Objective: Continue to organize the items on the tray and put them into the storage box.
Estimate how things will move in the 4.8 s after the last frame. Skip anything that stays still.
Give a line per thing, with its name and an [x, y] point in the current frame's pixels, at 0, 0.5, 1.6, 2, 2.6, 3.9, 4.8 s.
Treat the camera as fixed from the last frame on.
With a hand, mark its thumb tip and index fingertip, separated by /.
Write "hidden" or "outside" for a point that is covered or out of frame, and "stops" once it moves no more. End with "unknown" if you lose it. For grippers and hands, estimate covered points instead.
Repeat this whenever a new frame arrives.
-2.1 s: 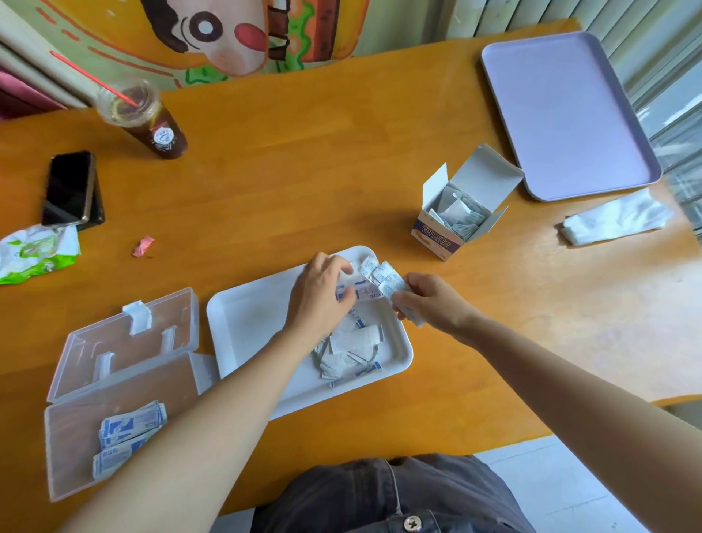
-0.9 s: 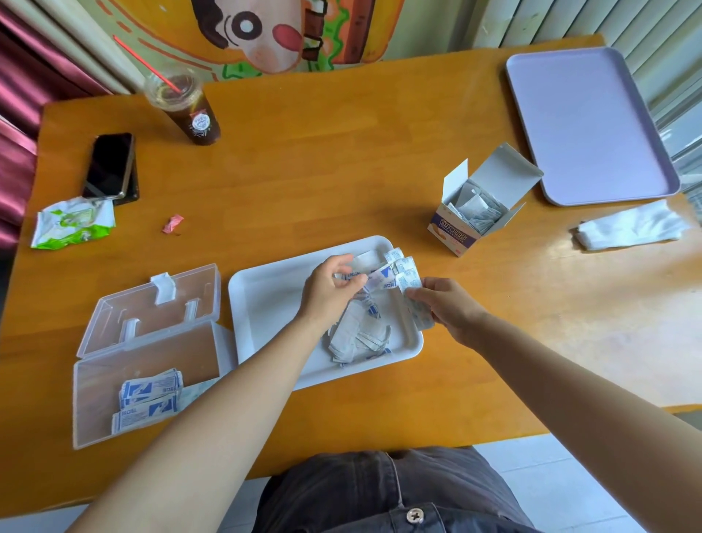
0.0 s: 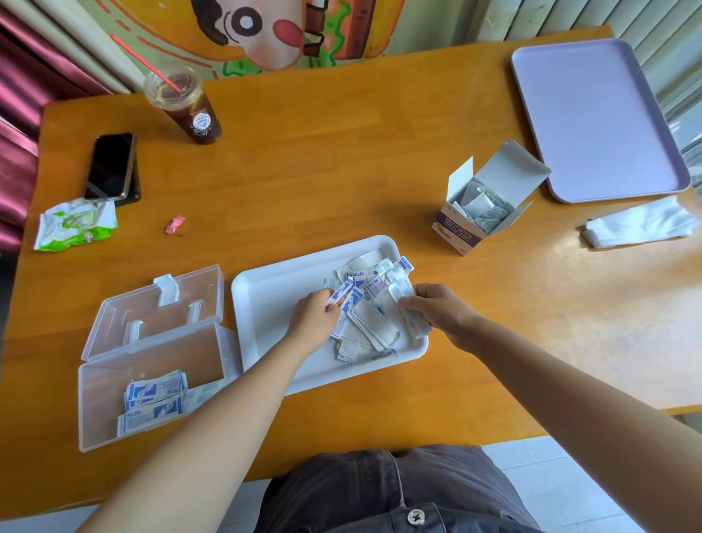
stack of pale wrapped bandages: [409, 307] [346, 306] [295, 303] [292, 303] [290, 304] [310, 324] [196, 315]
left hand: [329, 303]/[333, 312] [347, 309]/[345, 299] [286, 317]/[294, 309] [282, 317]/[292, 308] [281, 317]/[289, 305] [290, 337]/[286, 326] [177, 323]/[184, 317]
right hand: [400, 301]/[397, 306] [351, 310]/[361, 321] [332, 290]/[314, 275] [333, 300]/[321, 276] [320, 311]/[336, 279] [331, 316]/[319, 315] [204, 316]/[199, 305]

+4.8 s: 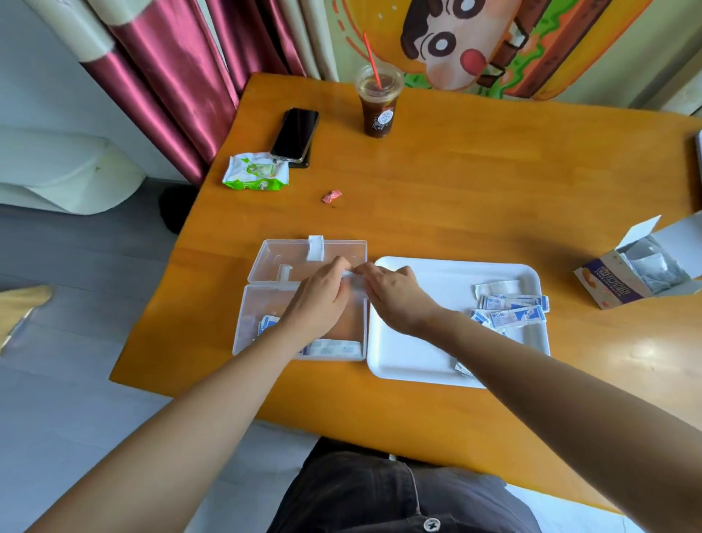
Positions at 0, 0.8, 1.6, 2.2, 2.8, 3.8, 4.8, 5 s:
stack of pale wrapped bandages: [353, 276] [315, 318] [324, 333] stops
stack of blue-and-white bandages: [513, 311] [513, 311] [513, 311] [513, 311] [513, 311] [543, 292] [493, 291] [484, 292]
left hand: [346, 276]/[350, 273] [292, 319]/[298, 308] [293, 321]/[297, 310] [297, 315]/[297, 308] [449, 323]/[455, 312] [470, 349]/[495, 341] [481, 305]/[478, 301] [477, 308]/[472, 299]
right hand: [368, 278]/[360, 268] [328, 312]/[323, 300] [335, 324]/[326, 306] [323, 316]/[321, 307] [509, 307]/[513, 286] [541, 309]/[543, 323] [505, 301]/[495, 303] [495, 301]/[484, 301]

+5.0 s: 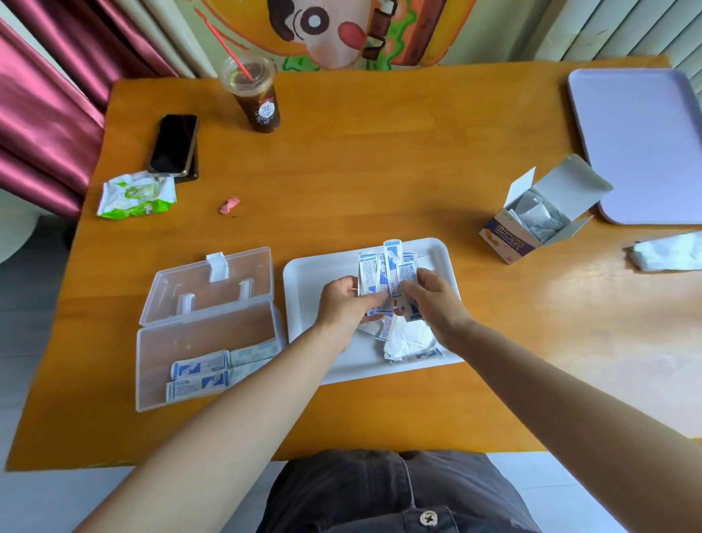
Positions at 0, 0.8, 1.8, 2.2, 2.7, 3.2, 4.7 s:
stack of blue-and-white bandages: [389, 277] [370, 284] [366, 272] [372, 286] [353, 281] [358, 271] [369, 275]
left hand: [385, 295]/[380, 287] [362, 296]/[362, 293] [365, 265]/[393, 274] [375, 271]/[390, 285] [349, 279]/[370, 286] [357, 264]/[379, 266] [348, 277]/[355, 273]
right hand: [402, 284]/[393, 285] [381, 288]/[371, 293] [372, 282]/[360, 283] [373, 287]/[373, 239] [383, 235]/[382, 249] [358, 281]/[375, 264] [379, 279]/[382, 278]

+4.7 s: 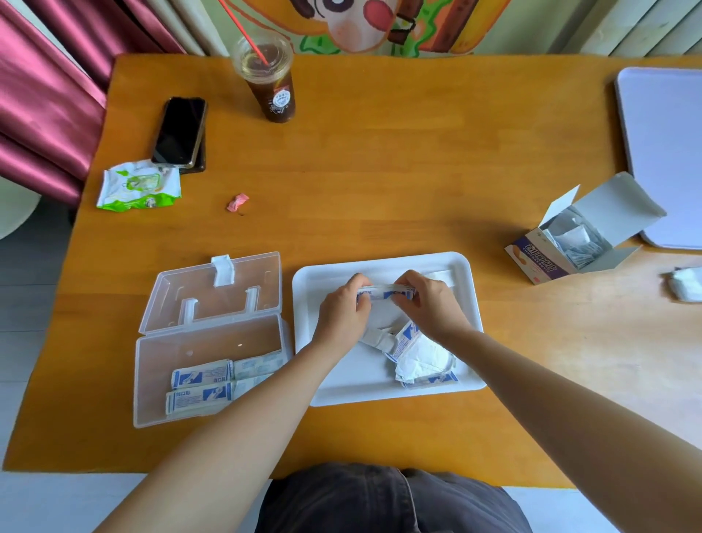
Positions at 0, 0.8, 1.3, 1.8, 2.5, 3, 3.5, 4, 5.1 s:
stack of blue-and-white bandages: [385, 291] [220, 320] [208, 348] [206, 348] stops
small stack of blue-and-white bandages: hidden hidden hidden hidden hidden hidden [411, 325] [383, 315] hidden
left hand: [362, 292]/[370, 286] [191, 318]/[198, 311] [134, 334]/[131, 325] [152, 351]/[148, 339] [127, 333]/[115, 323] [348, 357]/[360, 347] [375, 354]/[393, 327] [388, 348]/[394, 329] [396, 364]/[386, 352]
right hand: [395, 295]/[398, 294] [231, 324]/[225, 321] [221, 351]/[227, 350] [221, 347]/[232, 361] [207, 343]/[202, 343] [431, 351]/[420, 338] [418, 361]/[433, 332] [419, 355]/[428, 329] [417, 351]/[437, 353]

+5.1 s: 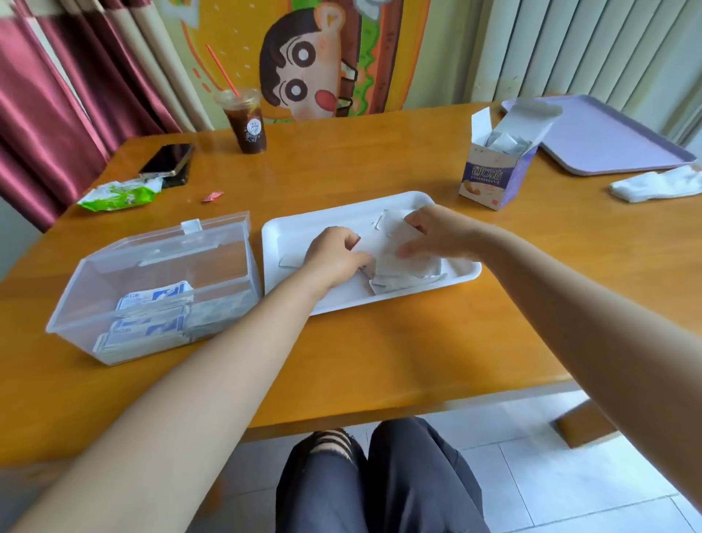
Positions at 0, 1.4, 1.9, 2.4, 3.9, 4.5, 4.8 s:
small stack of blue-and-white bandages: hidden [375, 234] [369, 227] [362, 250] [150, 296] [148, 295] [155, 294]
left hand: [375, 265]/[362, 257] [362, 230]/[374, 236] [367, 228]/[377, 220] [335, 262]/[338, 252] [98, 273]/[80, 254] [90, 286]/[77, 257] [76, 231]/[73, 216]
right hand: [396, 256]/[416, 249] [377, 242]/[371, 227] [377, 231]/[379, 234] [372, 252]/[371, 249] [169, 285]/[165, 284] [168, 288]/[177, 289] [159, 260]/[158, 256]

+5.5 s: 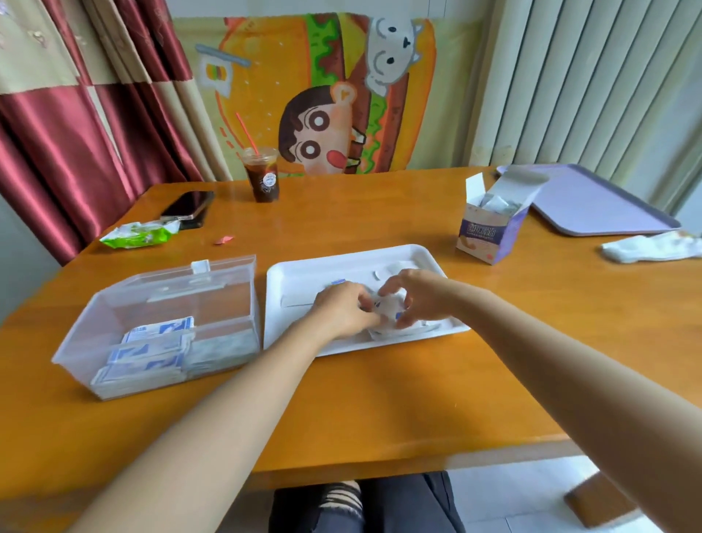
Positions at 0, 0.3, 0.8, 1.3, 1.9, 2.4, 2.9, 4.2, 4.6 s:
few blue-and-white wrapped bandages: hidden [389, 305] [383, 280] [397, 271] [419, 269] [404, 270] [436, 271] [433, 275] [430, 272]
few blue-and-white wrapped bandages: hidden hidden hidden hidden hidden [384, 294] [403, 304] [388, 286] [385, 267]
left hand: [387, 318]/[372, 315] [387, 317]/[374, 310] [358, 272]/[370, 286] [390, 278]/[380, 279] [385, 307]/[383, 300] [369, 283]/[381, 279] [412, 323]/[412, 294] [375, 294]/[371, 304] [375, 279]/[391, 272]
right hand: [396, 323]/[378, 288] [392, 319]/[381, 300] [400, 285]/[404, 282] [403, 274]/[402, 271] [420, 265]/[421, 272] [403, 268]/[395, 272] [434, 272]/[431, 265] [434, 267]/[426, 267] [430, 267]/[421, 269]

